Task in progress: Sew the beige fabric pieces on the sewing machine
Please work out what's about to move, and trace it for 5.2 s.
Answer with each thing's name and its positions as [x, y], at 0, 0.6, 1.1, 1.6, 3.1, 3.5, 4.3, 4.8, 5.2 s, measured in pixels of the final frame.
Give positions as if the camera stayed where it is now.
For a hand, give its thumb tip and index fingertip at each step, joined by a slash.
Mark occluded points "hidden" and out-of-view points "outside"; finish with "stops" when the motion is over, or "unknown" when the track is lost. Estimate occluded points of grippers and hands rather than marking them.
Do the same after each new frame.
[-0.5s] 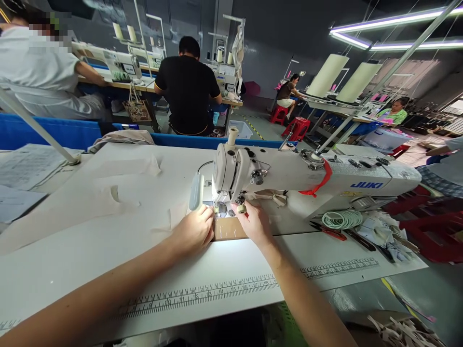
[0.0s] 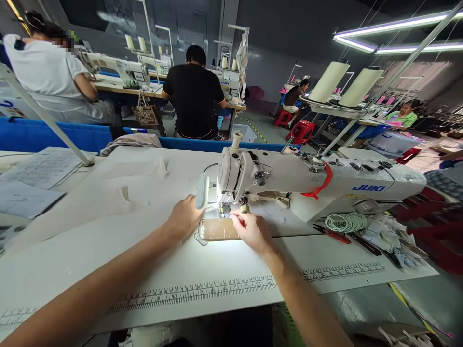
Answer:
sheer beige fabric piece: [172, 249] [150, 258] [129, 242] [129, 239] stops
sheer beige fabric piece: [139, 169] [139, 169] [139, 169] [126, 171] [177, 246] [163, 234] [166, 232] stops
small white fabric strip: [221, 214] [198, 235] [202, 239] [205, 238] [218, 223] [221, 220] [225, 213] [227, 215] [229, 211]
left hand: [200, 209]/[199, 215] [168, 225]/[167, 234] [136, 208]/[138, 209] [101, 194]/[103, 196] [214, 222]/[211, 224] [215, 230]/[219, 233] unknown
right hand: [236, 217]/[231, 220] [204, 232]/[202, 222] [226, 227]/[227, 231] [214, 259]/[212, 241] [227, 233]/[220, 226] [225, 234]/[221, 230] [236, 221]/[232, 223] [237, 218]/[234, 223] [240, 205]/[241, 216]

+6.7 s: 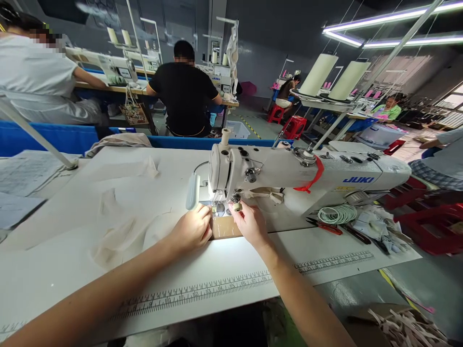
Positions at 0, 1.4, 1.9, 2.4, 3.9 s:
sheer beige fabric piece: [117, 243] [117, 243] [117, 243] [115, 250] [113, 252]
sheer beige fabric piece: [159, 229] [170, 248] [179, 251] [180, 269] [179, 271]
small white fabric strip: [222, 209] hidden [201, 227] [202, 238] [203, 242]
left hand: [209, 223]/[213, 221] [199, 203]/[197, 205] [203, 212]/[200, 219] [206, 229]/[205, 235] [204, 234]/[201, 240]
right hand: [231, 206]/[232, 213] [177, 285]/[175, 256] [198, 246]/[200, 240] [208, 234]/[207, 243] [209, 235]/[209, 247]

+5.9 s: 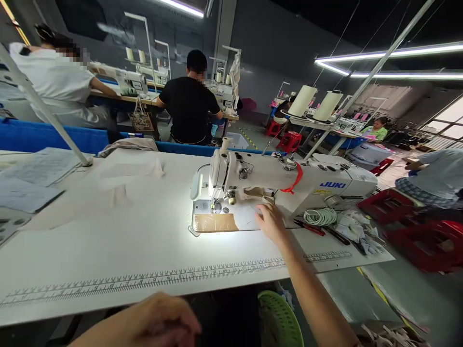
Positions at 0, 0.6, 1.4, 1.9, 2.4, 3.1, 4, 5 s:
sheer beige fabric piece: [114, 197] [114, 197] [130, 209] [157, 248] [164, 246] [162, 249] [167, 246] [170, 242]
small white fabric strip: [247, 220] [211, 226] [205, 222] [208, 222] [208, 222] [211, 219] [217, 210] [220, 206]
right hand: [260, 213]/[257, 212] [216, 225]/[214, 220] [219, 233]/[212, 227] [209, 233]/[212, 236] [214, 230]/[213, 231] [213, 230]/[212, 231] [229, 215]/[224, 214] [233, 202]/[233, 211]

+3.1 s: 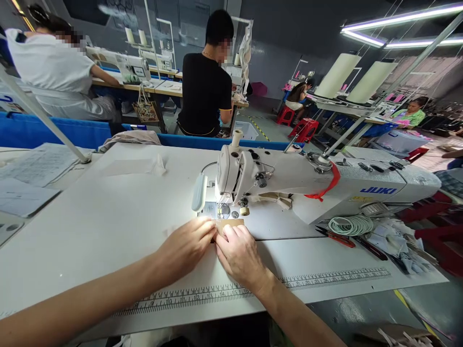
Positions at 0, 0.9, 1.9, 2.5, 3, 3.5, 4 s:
sheer beige fabric piece: [156, 275] [161, 271] [163, 269] [165, 267] [156, 275] [145, 285] [93, 280]
small white fabric strip: [217, 227] [223, 216] [227, 212] [226, 212] [221, 216] [195, 232] [201, 240]
left hand: [208, 236]/[216, 238] [212, 228]/[219, 219] [214, 228]/[219, 220] [212, 225]/[218, 219] unknown
right hand: [218, 241]/[218, 241] [238, 222]/[232, 221] [242, 207]/[243, 217] [239, 207]/[238, 217] [234, 219]/[233, 228] [191, 228]/[198, 219] [215, 231]/[213, 239]

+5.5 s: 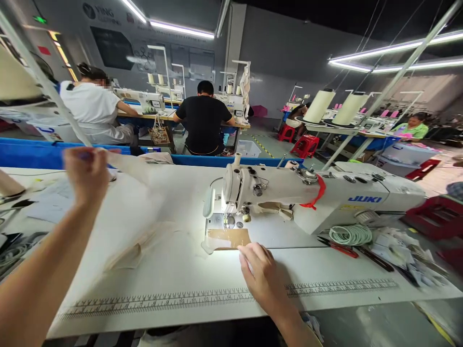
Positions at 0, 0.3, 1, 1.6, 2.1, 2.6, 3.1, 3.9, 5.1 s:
sheer beige fabric piece: hidden [100, 257] [184, 255] [177, 257] [189, 253] [185, 256] [176, 251] [175, 250] [176, 240]
small white fabric strip: [216, 245] [215, 244] [220, 231] [219, 235] [222, 232] [223, 234] [223, 231] [224, 229] [230, 225]
right hand: [245, 255]/[237, 249] [230, 261]/[226, 246] [224, 244]/[223, 240] [226, 243]/[224, 241] [228, 244]/[225, 242] [229, 244]/[225, 243] [233, 240]/[231, 246] [232, 244]/[225, 238] [244, 232]/[236, 231]

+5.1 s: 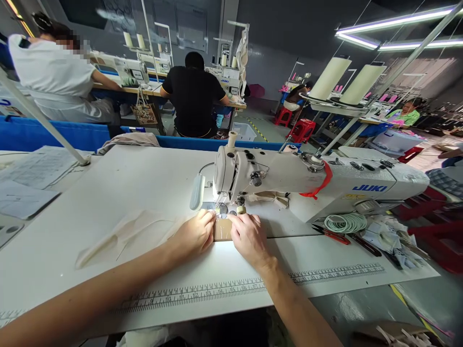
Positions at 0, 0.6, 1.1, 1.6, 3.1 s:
sheer beige fabric piece: [112, 243] [112, 243] [112, 243] [112, 243] outside
sheer beige fabric piece: [161, 233] [160, 231] [158, 229] [158, 231] outside
left hand: [213, 230]/[219, 224] [213, 230]/[222, 224] [213, 226]/[218, 222] [213, 225]/[217, 224] outside/[135, 329]
right hand: [236, 223]/[228, 221] [233, 206]/[236, 219] [233, 212]/[232, 217] [234, 207]/[238, 219] [200, 333]/[201, 317]

